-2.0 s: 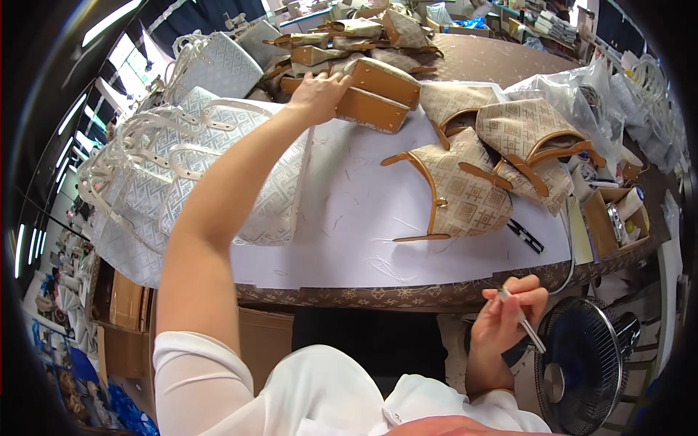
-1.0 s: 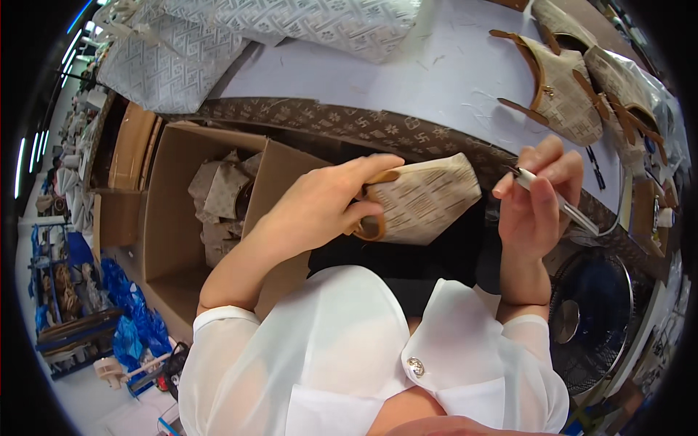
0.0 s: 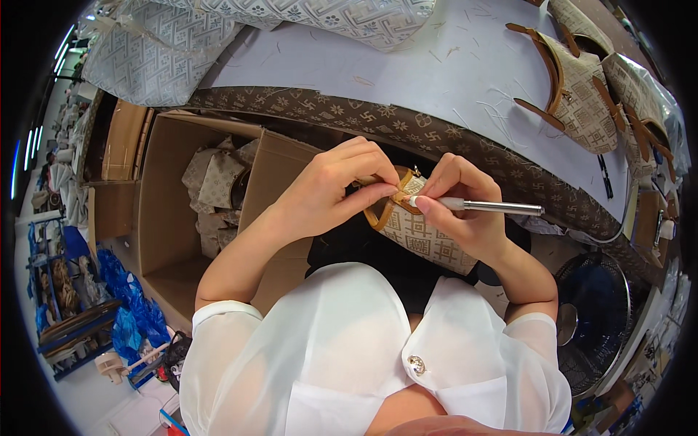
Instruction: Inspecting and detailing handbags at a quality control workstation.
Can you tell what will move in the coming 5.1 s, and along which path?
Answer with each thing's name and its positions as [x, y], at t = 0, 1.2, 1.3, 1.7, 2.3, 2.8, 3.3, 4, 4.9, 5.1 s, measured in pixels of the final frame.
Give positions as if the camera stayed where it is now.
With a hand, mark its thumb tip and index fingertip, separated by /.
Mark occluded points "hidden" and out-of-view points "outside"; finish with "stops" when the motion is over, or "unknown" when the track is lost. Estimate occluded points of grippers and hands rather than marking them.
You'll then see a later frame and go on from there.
silver corded thread burner pen: [476, 206] [481, 207] [478, 206] [467, 210] [464, 221] [492, 192] [631, 156] [470, 201] [463, 212] [463, 215]
beige patterned handbag with tan trim: [423, 229] [419, 230] [422, 233] [419, 239] [417, 239] [420, 222] [433, 203] [409, 237] stops
left hand: [387, 192]/[390, 187] [383, 221]/[376, 215] [385, 221]/[378, 214] [384, 219]/[371, 208] [388, 215]/[367, 197] [335, 200]/[317, 186] [395, 216]/[389, 198] [381, 203]/[381, 180] [368, 217]/[381, 204] [371, 217]/[379, 207]
right hand: [419, 204]/[432, 202] [433, 197]/[443, 198] [432, 199]/[443, 200] [416, 217]/[430, 216] [411, 225]/[423, 221] [447, 183]/[455, 186] [642, 148]/[635, 167] [424, 199]/[438, 197] [409, 216]/[423, 213] [409, 220]/[422, 215]

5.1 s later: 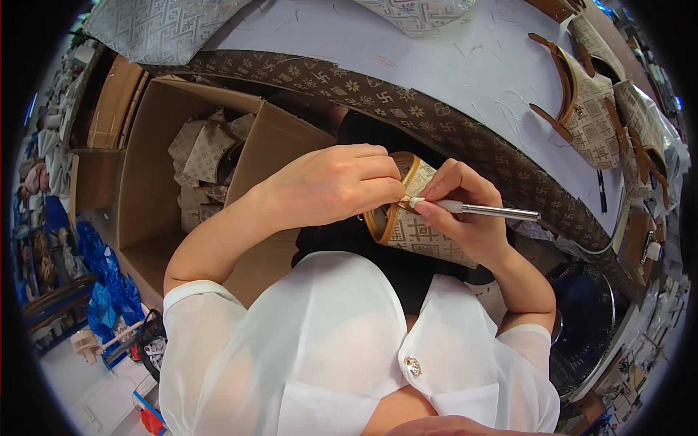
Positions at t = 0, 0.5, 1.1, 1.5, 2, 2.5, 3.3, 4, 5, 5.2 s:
silver corded thread burner pen: [476, 209] [477, 212] [476, 207] [470, 210] [595, 237] [604, 270] [541, 206] [504, 205] stops
beige patterned handbag with tan trim: [421, 223] [422, 226] [423, 223] [422, 222] [339, 152] hidden hidden hidden hidden hidden
beige patterned handbag with tan trim: [586, 109] [586, 109] [586, 109] [586, 109] [586, 109] [590, 114] [455, 222] [442, 209] stops
left hand: [379, 201]/[390, 192] [390, 204]/[397, 191] [398, 190]/[392, 183] [399, 189]/[394, 181] [272, 137]/[300, 97] [555, 130]/[580, 102] [421, 208]/[446, 177] [418, 176]/[423, 164] [431, 166]/[433, 162] [429, 169]/[431, 165]
right hand: [419, 209]/[434, 204] [421, 209]/[435, 205] [420, 201]/[435, 199] [418, 202]/[431, 202] [596, 209]/[591, 209] [612, 248]/[608, 247] [515, 192]/[519, 194] [447, 187]/[464, 186] stops

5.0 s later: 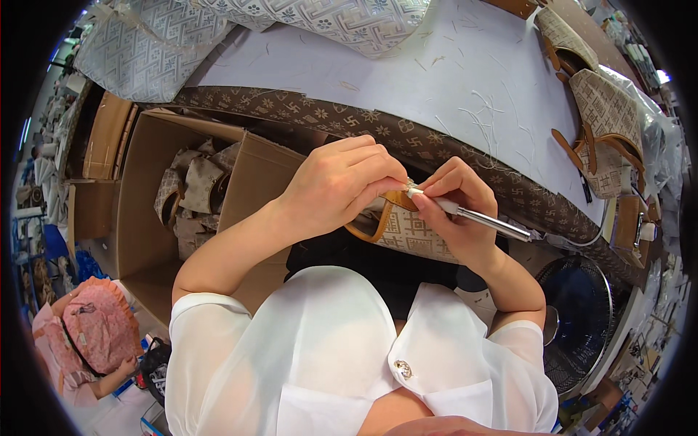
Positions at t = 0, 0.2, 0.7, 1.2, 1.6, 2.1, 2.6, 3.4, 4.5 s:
silver corded thread burner pen: [470, 215] [469, 215] [558, 166] [463, 215] [453, 206] [447, 222] [463, 199] [448, 213] [582, 296]
beige patterned handbag with tan trim: [412, 226] [411, 226] [424, 188] [405, 237] [401, 226] [396, 226] [401, 227] [400, 227] hidden
left hand: [394, 182]/[394, 178] [393, 185]/[393, 181] [350, 220]/[344, 207] [392, 178]/[382, 195] [364, 195]/[368, 188] [376, 193]/[379, 188] [383, 189]/[379, 185] [383, 185]/[376, 187] [580, 111]/[586, 116]
right hand: [417, 197]/[427, 194] [412, 198]/[426, 196] [554, 141]/[550, 149] [420, 206]/[430, 211] [402, 200]/[414, 202] [396, 206]/[406, 205] [418, 187]/[429, 191] [402, 200]/[411, 200] [591, 271]/[582, 271]

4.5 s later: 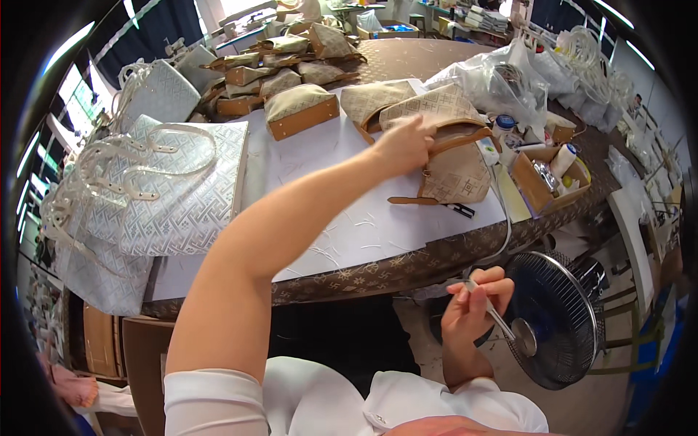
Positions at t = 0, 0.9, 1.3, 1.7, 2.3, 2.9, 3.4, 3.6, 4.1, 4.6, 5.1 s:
silver corded thread burner pen: [490, 308] [308, 311] [314, 309] [320, 324] [317, 309] [319, 320] [329, 295] [342, 297] [347, 289] [343, 306] [360, 276]
beige patterned handbag with tan trim: [436, 113] [299, 353] [303, 350] [308, 351] [312, 351] [315, 349] [317, 350] [317, 350] [317, 350] [317, 350] [320, 336]
beige patterned handbag with tan trim: hidden hidden hidden hidden hidden [179, 282] [179, 282] [196, 320] [236, 386] [218, 122] [361, 105]
left hand: [410, 154]/[420, 149] [266, 343]/[254, 318] [270, 341]/[269, 331] [275, 338]/[271, 332] [272, 336]/[270, 330] [274, 333]/[271, 330] [258, 329]/[241, 318] [263, 333]/[278, 338] [204, 349]/[214, 375] [124, 48]/[141, 50] [287, 372]/[275, 357]
right hand: [477, 284]/[477, 288] [284, 319]/[292, 318] [286, 325]/[296, 321] [288, 337]/[295, 332] [289, 321]/[300, 319] [287, 333]/[293, 328] [310, 293]/[315, 296] [327, 291]/[332, 297] [335, 281]/[339, 288] [324, 306]/[329, 307] [342, 270]/[344, 272]

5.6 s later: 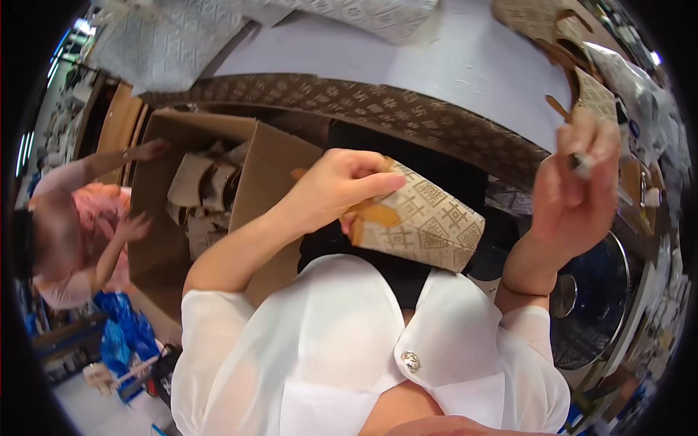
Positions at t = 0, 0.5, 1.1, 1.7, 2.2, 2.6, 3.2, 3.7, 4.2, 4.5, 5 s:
silver corded thread burner pen: [581, 166] [452, 169] [445, 184] [457, 163] [447, 177] [449, 178] [567, 172] [595, 235] [620, 277] [623, 206] [472, 159]
beige patterned handbag with tan trim: [420, 220] [399, 197] [394, 195] [400, 199] [394, 198] [396, 196] [206, 104] hidden hidden hidden hidden
beige patterned handbag with tan trim: [594, 100] [594, 100] [594, 100] [594, 100] [594, 100] [594, 100] [594, 100] [594, 100] [620, 78] [465, 211] [417, 187]
left hand: [399, 174]/[388, 191] [371, 164]/[363, 153] [366, 174]/[372, 164] [380, 168]/[381, 162] [378, 161]/[373, 160] [379, 159]/[375, 154] [192, 116]/[184, 94] [555, 127]/[574, 117] [540, 36]/[558, 3] [418, 178]/[449, 163] [380, 165]/[390, 153]
right hand: [618, 160]/[603, 158] [408, 169]/[421, 171] [396, 183]/[405, 177] [416, 158]/[426, 158] [397, 174]/[408, 172] [401, 172]/[411, 171] [564, 144]/[557, 157] [599, 216]/[590, 219] [628, 270]/[618, 271] [630, 199]/[619, 203] [426, 154]/[437, 156]

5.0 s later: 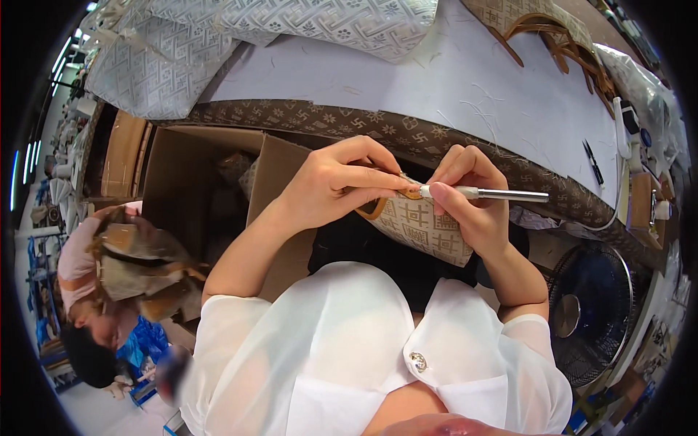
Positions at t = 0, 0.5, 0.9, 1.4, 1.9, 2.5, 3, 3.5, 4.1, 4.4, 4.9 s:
silver corded thread burner pen: [483, 194] [473, 200] [470, 206] [484, 186] [470, 196] [474, 191] [465, 197] [527, 177] [513, 199] [484, 184] [458, 184]
beige patterned handbag with tan trim: [423, 223] [420, 218] [420, 221] [423, 222] [420, 222] [417, 225] [418, 222] [428, 210] [422, 234] [417, 221] [411, 223]
left hand: [387, 194]/[397, 183] [394, 175]/[400, 165] [395, 176]/[399, 168] [386, 184]/[390, 171] [380, 189]/[376, 182] [389, 185]/[387, 181] [390, 181]/[388, 176] [347, 171]/[343, 155] [405, 162]/[409, 191] [375, 170]/[380, 161] [370, 194]/[370, 186]
right hand: [435, 187]/[446, 189] [418, 192]/[431, 188] [417, 197]/[428, 194] [448, 172]/[455, 178] [419, 192]/[432, 192] [429, 182]/[439, 185] [413, 192]/[426, 191] [499, 150]/[497, 157] [481, 181]/[480, 191] [439, 177]/[451, 182] [400, 191]/[414, 191]

